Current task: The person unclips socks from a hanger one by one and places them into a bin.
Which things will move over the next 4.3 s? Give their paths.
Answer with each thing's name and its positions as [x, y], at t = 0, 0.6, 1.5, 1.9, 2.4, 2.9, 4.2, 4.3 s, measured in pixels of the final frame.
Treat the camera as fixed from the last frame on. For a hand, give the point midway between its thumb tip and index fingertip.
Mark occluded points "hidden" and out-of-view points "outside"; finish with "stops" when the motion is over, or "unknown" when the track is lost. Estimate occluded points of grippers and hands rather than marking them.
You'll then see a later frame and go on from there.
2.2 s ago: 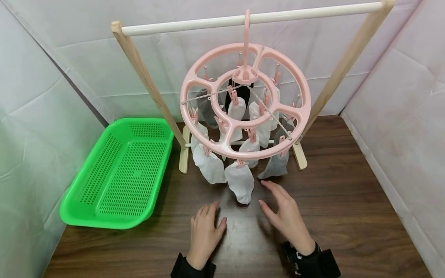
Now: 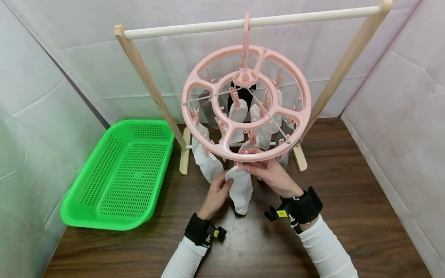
white sock: [240, 189] [239, 192] [232, 200] [223, 200] [215, 201] [200, 195] [157, 179] [151, 175]
left hand: [237, 174] [236, 175] [229, 183] [220, 185] [212, 185] [200, 183] [158, 170] [152, 165]
right hand: [243, 159] [243, 159] [245, 153] [245, 153] [245, 153] [247, 159] [260, 191] [261, 192]

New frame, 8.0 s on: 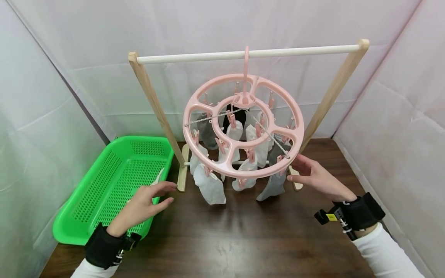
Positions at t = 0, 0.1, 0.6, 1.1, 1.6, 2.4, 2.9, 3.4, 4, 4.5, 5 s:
gray sock: [273, 186] [273, 186] [273, 186] [273, 186] [273, 186] [273, 186] [273, 186] [231, 201] [229, 205] [226, 205] [218, 204]
left hand: [179, 191] [181, 192] [194, 196] [212, 202] [219, 204] [219, 202] [222, 198] [229, 191] [228, 191] [225, 193] [217, 193]
right hand: [284, 164] [282, 165] [281, 165] [281, 165] [276, 169] [252, 171] [241, 174] [234, 175] stops

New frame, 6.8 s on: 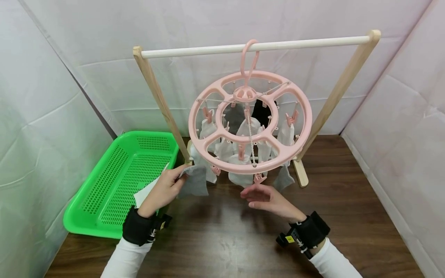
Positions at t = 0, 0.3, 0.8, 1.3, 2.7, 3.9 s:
gray sock: [194, 181] [185, 177] [166, 170] [152, 167] [147, 183] [147, 183]
left hand: [195, 170] [186, 166] [168, 159] [147, 158] [159, 162] [191, 175]
right hand: [247, 196] [251, 199] [252, 199] [250, 200] [280, 197] [264, 178]

